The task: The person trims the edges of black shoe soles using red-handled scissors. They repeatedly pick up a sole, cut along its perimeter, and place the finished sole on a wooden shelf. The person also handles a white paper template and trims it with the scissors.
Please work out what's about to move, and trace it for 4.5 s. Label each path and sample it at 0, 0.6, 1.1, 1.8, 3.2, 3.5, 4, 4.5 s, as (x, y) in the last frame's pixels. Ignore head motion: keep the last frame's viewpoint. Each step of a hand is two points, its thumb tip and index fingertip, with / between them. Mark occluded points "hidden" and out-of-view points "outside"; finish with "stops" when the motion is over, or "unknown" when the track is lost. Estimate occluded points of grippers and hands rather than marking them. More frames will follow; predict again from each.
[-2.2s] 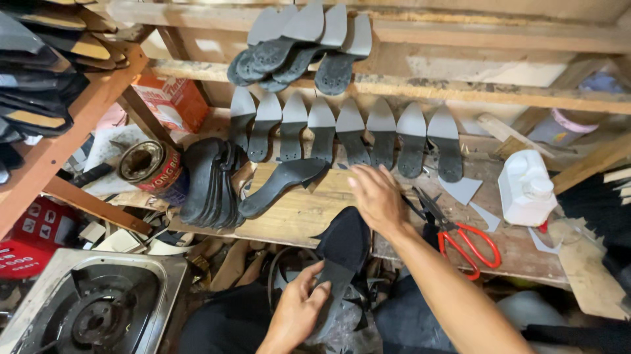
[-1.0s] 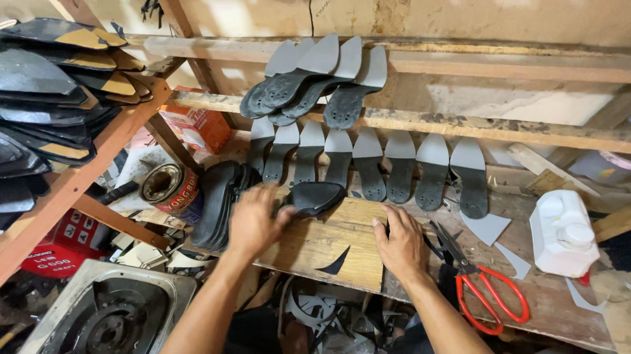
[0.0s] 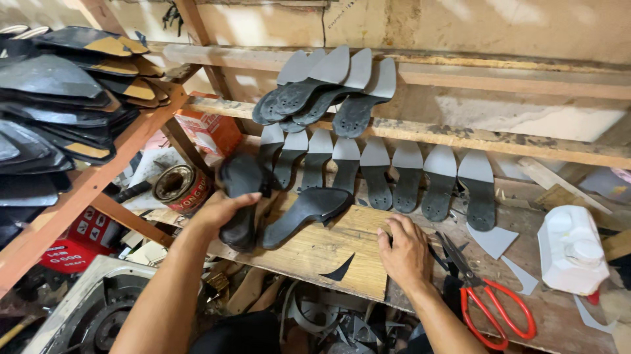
stack of black soles: (243, 200) (249, 201) (196, 111) (228, 74) (222, 103) stops
left hand: (261, 192)/(243, 196) (268, 213)/(232, 198) (198, 114)/(205, 115) (243, 38)/(239, 70) (344, 240)/(340, 233) (347, 245)/(342, 237) (346, 241)/(343, 232) (341, 239)/(341, 232)

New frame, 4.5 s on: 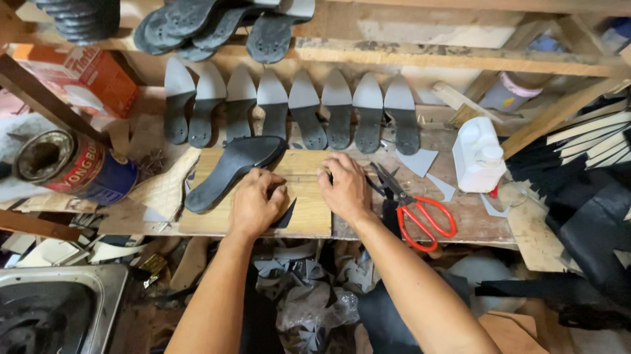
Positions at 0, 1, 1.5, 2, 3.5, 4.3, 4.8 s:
red-handled scissors: (412, 206) (412, 206) (412, 206) (412, 206) (403, 218) (359, 220) (356, 220)
pale grey paper template piece: (419, 162) (420, 158) (343, 161) (304, 193) (291, 167) (302, 174) (301, 176)
left hand: (282, 189)/(280, 181) (283, 187)/(281, 181) (285, 182)/(279, 178) (289, 187)/(280, 189) (283, 171)/(286, 159) (291, 180)/(300, 155) (291, 182)/(299, 156)
right hand: (320, 170)/(323, 163) (421, 168)/(420, 160) (363, 168)/(358, 157) (344, 197)/(341, 184) (412, 235)/(405, 227) (356, 229)/(370, 242) (355, 230)/(363, 241)

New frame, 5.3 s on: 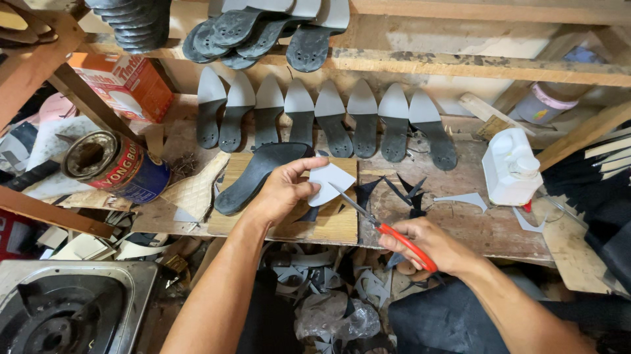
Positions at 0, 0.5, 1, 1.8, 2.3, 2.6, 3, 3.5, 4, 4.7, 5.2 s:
red-handled scissors: (386, 230) (386, 234) (378, 233) (404, 209) (400, 194) (401, 213) (407, 217) (408, 208) (415, 198) (422, 197) (422, 197)
pale grey paper template piece: (329, 183) (331, 187) (330, 193) (339, 198) (360, 199) (338, 180) (346, 188) (340, 189) (341, 184) (355, 189) hidden
left hand: (317, 188)/(326, 162) (319, 192)/(328, 166) (317, 200)/(327, 166) (312, 214)/(330, 178) (349, 214)/(349, 185) (327, 185)/(332, 162) (333, 190)/(334, 155) (330, 191)/(333, 164) (331, 187)/(334, 164) (346, 196)/(350, 166) (120, 216)/(118, 167)
right hand: (383, 240)/(389, 251) (381, 242)/(391, 259) (378, 239)/(371, 253) (384, 232)/(391, 227) (372, 210)/(380, 199) (388, 222)/(393, 226) (400, 230)/(401, 232) (396, 216)/(408, 220) (416, 204)/(431, 187) (357, 215)/(362, 194) (488, 271)/(489, 253)

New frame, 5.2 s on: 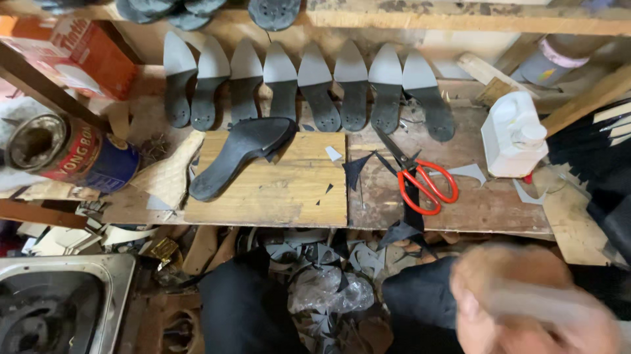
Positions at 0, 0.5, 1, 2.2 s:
left hand: (54, 222)/(53, 160) (6, 313)/(2, 244) outside unknown
right hand: (486, 258)/(488, 238) (472, 294)/(469, 273) (393, 210)/(391, 198) (459, 232)/(454, 213)

